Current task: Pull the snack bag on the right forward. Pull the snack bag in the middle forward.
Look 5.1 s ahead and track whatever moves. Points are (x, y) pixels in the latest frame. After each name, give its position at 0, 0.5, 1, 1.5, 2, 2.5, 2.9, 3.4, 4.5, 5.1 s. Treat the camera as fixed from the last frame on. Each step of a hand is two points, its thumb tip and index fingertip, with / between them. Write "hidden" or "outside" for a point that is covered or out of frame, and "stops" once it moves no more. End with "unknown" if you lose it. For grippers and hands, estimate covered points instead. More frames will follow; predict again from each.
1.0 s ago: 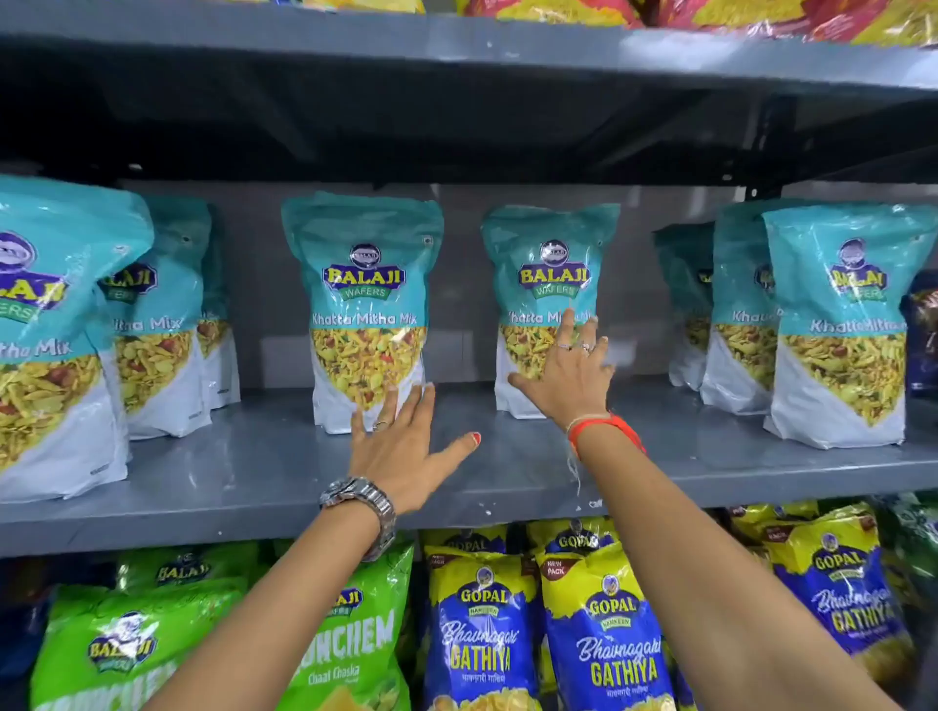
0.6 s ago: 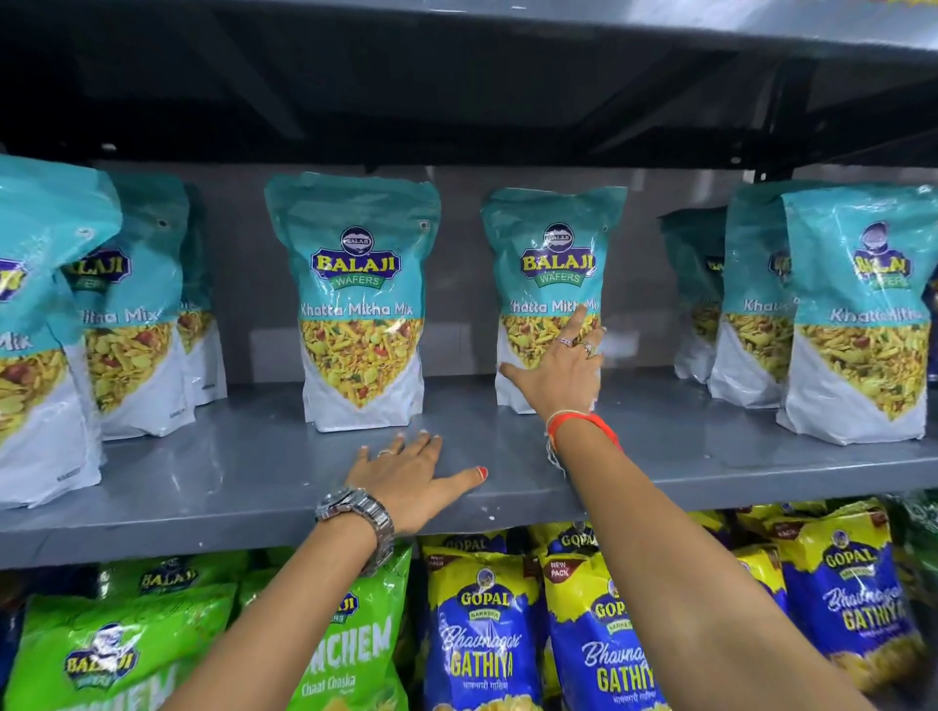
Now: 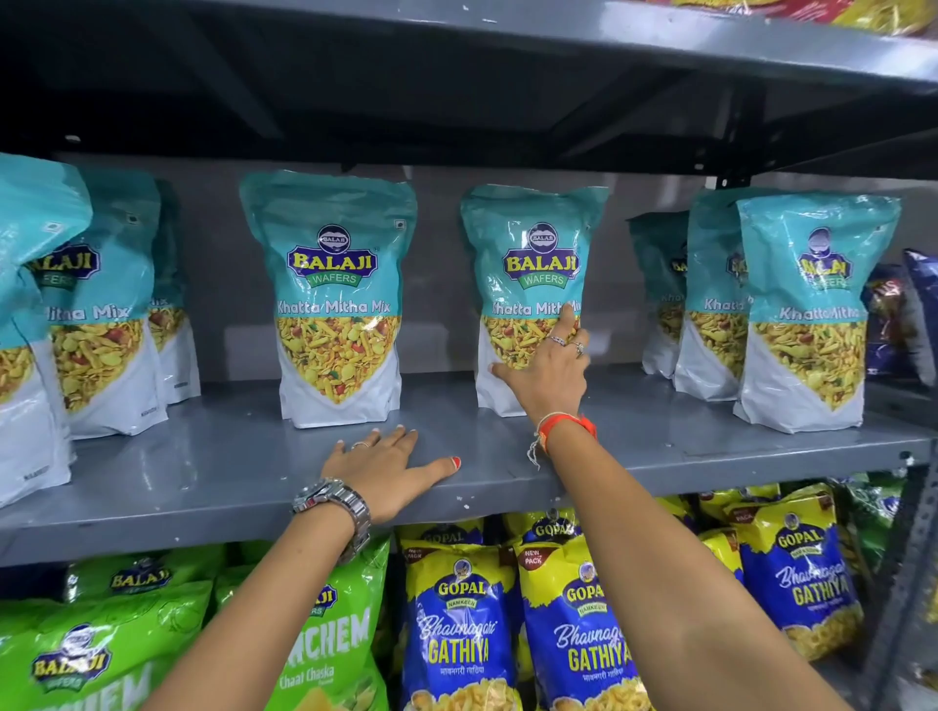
teal Balaji Khatta Mitha snack bag: (532, 299) (556, 305) (571, 310) (576, 310) (582, 314) stops
teal Balaji Khatta Mitha snack bag: (334, 299) (334, 299) (334, 299) (334, 299) (334, 299) (333, 301) (331, 302) (327, 308) (308, 324) (317, 323)
left hand: (455, 463)/(417, 425) (452, 464)/(413, 428) (453, 463)/(413, 427) (451, 462)/(412, 427) (342, 472)/(303, 448) (236, 479)/(209, 442) stops
right hand: (492, 363)/(568, 310) (514, 380)/(601, 316) (529, 392)/(623, 320) (531, 396)/(630, 323) (425, 353)/(490, 283) (276, 362)/(397, 318) (278, 371)/(392, 322) (266, 394)/(395, 332) (228, 398)/(404, 337) (245, 419)/(393, 345)

